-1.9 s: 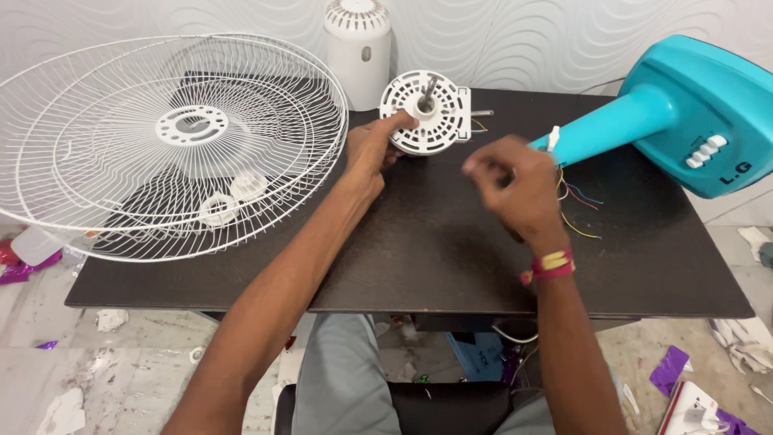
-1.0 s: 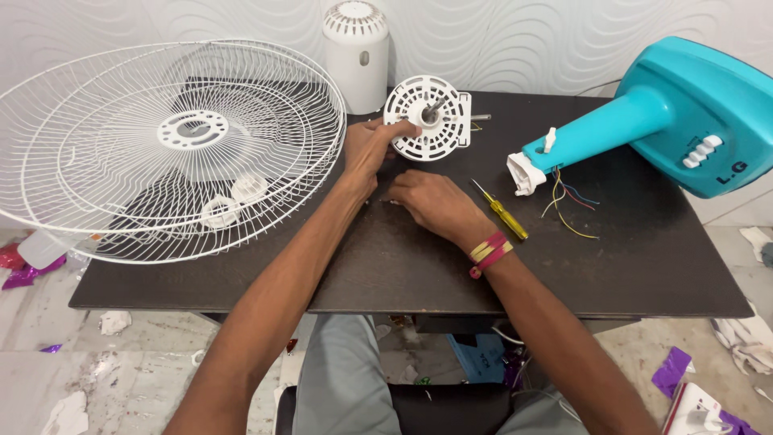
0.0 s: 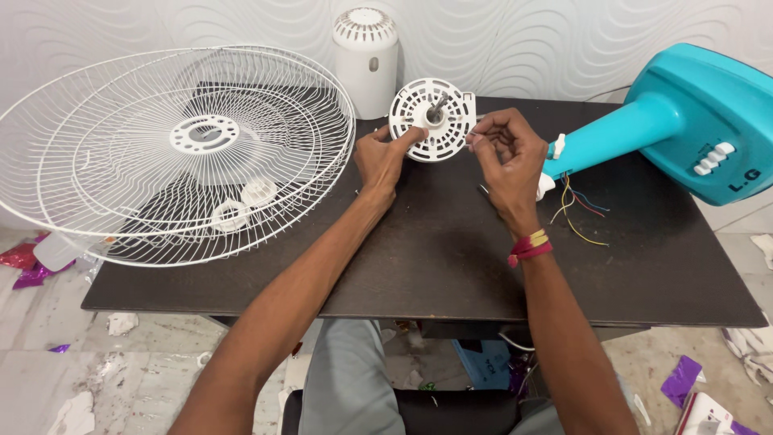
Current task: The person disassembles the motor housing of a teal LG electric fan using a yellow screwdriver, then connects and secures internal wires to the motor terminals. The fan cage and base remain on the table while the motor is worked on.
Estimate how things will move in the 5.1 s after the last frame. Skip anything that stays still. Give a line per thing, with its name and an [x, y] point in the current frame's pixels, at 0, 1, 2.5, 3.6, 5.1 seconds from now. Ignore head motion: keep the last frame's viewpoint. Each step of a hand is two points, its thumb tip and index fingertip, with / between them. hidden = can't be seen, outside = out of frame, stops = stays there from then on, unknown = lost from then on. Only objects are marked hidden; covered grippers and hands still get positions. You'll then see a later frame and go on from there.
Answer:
small metal screw: [467, 144] [414, 125] [408, 127] hidden hidden
left hand: [419, 133]/[411, 129] [424, 135]/[409, 119] [420, 141]/[397, 115] stops
right hand: [476, 132]/[477, 127] [419, 126]/[422, 121] [416, 129]/[420, 119] [417, 123]/[426, 117] [419, 132]/[420, 125]

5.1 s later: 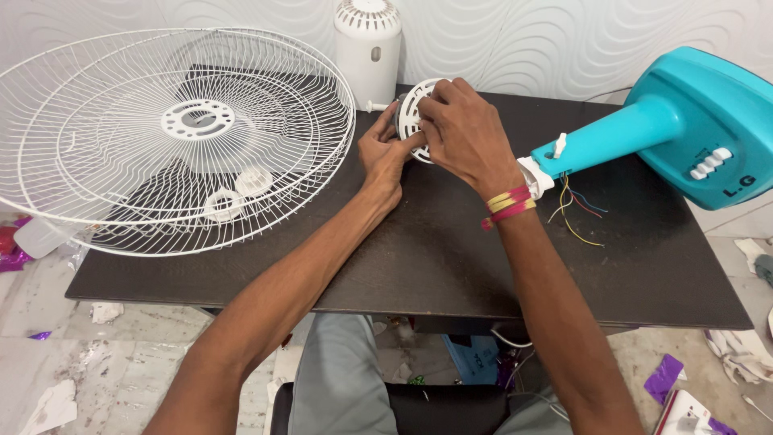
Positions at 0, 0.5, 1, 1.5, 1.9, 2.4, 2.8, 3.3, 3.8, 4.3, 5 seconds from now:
yellow screwdriver: hidden [497, 202] [501, 205] [517, 162] [507, 131] [480, 131] [458, 133] [458, 142] [459, 136] [454, 136] [462, 137]
left hand: [428, 138]/[400, 103] [419, 130]/[396, 103] [415, 124]/[397, 104] [419, 127]/[396, 104] [423, 129]/[396, 103] [427, 137]/[397, 105] stops
right hand: [425, 123]/[426, 115] [435, 102]/[444, 84] [503, 228]/[519, 212] [538, 173]/[521, 162] [495, 132]/[509, 121] [479, 132]/[504, 108] [462, 143]/[467, 122] [449, 148]/[470, 133] [459, 137]/[465, 121] [457, 139]/[467, 134] [448, 148]/[475, 134]

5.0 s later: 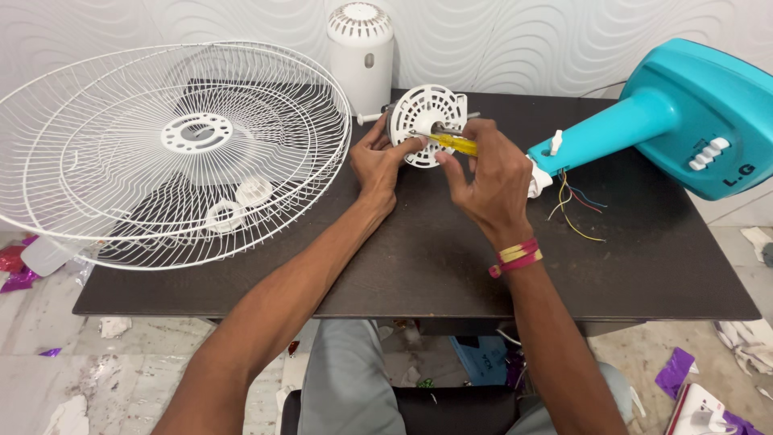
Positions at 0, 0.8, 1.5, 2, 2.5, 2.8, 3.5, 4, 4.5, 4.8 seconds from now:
fan motor with white round cover: [426, 126] [428, 127] [427, 126] [430, 127] [432, 131] [433, 134] [435, 139] stops
yellow screwdriver: [452, 141] [450, 144] [449, 144] [454, 144] [457, 144] [456, 150] [457, 161] [459, 176] [447, 179] [444, 179]
left hand: [422, 144]/[393, 111] [425, 145]/[395, 111] [422, 146]/[393, 112] [425, 146]/[394, 113] [426, 149]/[396, 114] [426, 150]/[399, 113] [429, 158]/[399, 115] stops
right hand: [441, 152]/[467, 137] [456, 143]/[466, 132] [446, 147]/[462, 142] [457, 143]/[469, 137] [468, 148]/[470, 132] [445, 149]/[467, 149] [462, 171]/[477, 171] [458, 185]/[475, 197] [451, 186]/[458, 214] [450, 178]/[450, 212]

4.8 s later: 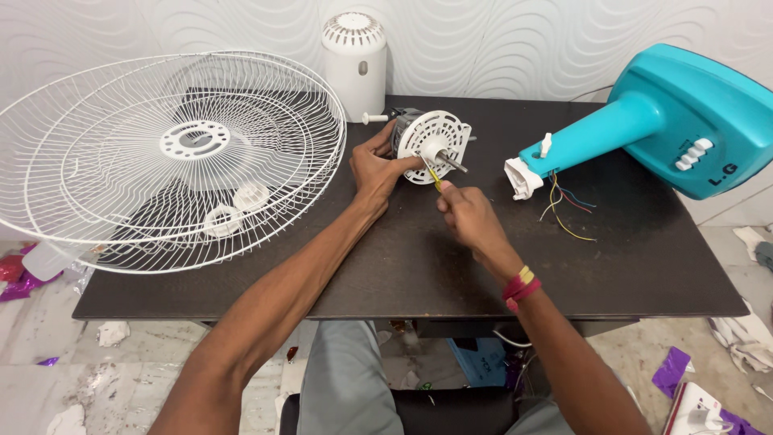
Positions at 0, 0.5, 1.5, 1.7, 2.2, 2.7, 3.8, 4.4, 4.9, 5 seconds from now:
yellow screwdriver: [437, 180] [460, 182] [439, 185] [445, 193] [459, 213] stops
left hand: [423, 162]/[397, 120] [426, 166]/[401, 122] [429, 166]/[406, 122] [427, 167]/[406, 122] [423, 164]/[405, 124] [409, 149]/[407, 133] stops
right hand: [443, 180]/[444, 213] [451, 181]/[461, 191] [442, 187]/[439, 215] [448, 185]/[451, 208] [461, 221]/[475, 219] [465, 153]/[474, 145] [444, 175]/[467, 105] [446, 175]/[465, 104] [452, 179]/[482, 106] [454, 171]/[470, 118]

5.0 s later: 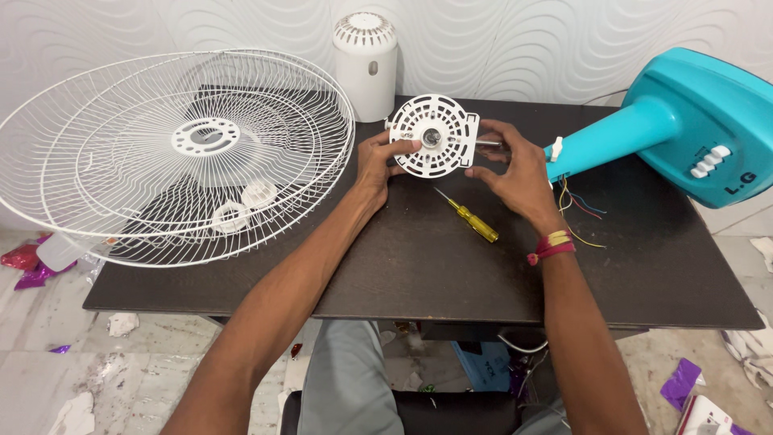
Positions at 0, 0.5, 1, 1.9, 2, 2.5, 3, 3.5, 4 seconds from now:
fan motor with white round cover: [432, 137] [433, 136] [432, 137] [443, 137] [448, 137] [449, 136] stops
small metal screw: hidden hidden hidden hidden hidden [363, 190] [393, 186] [421, 181] [414, 176]
left hand: [415, 145]/[418, 135] [416, 148]/[413, 131] [414, 147]/[400, 126] [428, 148]/[409, 133] [432, 147]/[409, 133] [405, 205]/[406, 186] [360, 205]/[360, 195] [425, 185]/[427, 183] [415, 176]/[412, 173]
right hand: [463, 174]/[481, 120] [489, 146]/[486, 132] [478, 142]/[462, 145] [455, 153]/[443, 149] [457, 152]/[445, 148] [465, 149]/[450, 148] stops

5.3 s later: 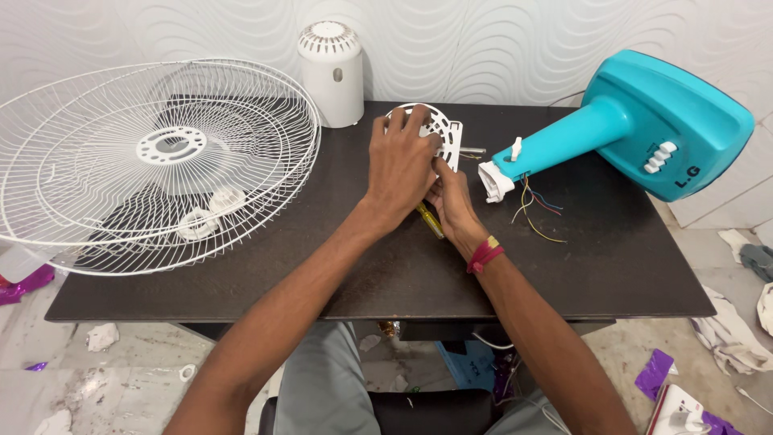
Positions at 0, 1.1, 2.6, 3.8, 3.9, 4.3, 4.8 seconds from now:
fan motor with white round cover: [432, 139] [432, 140] [422, 146] [413, 134] [412, 134] [412, 134] [412, 140]
left hand: [431, 161]/[432, 146] [430, 157]/[428, 148] [394, 136]/[405, 141] [394, 137]/[401, 135] stops
right hand: [436, 159]/[419, 162] [434, 161]/[418, 163] [431, 163]/[423, 158] [433, 149]/[454, 148] [435, 146]/[454, 146] [436, 144]/[440, 143] [457, 142]/[459, 136]

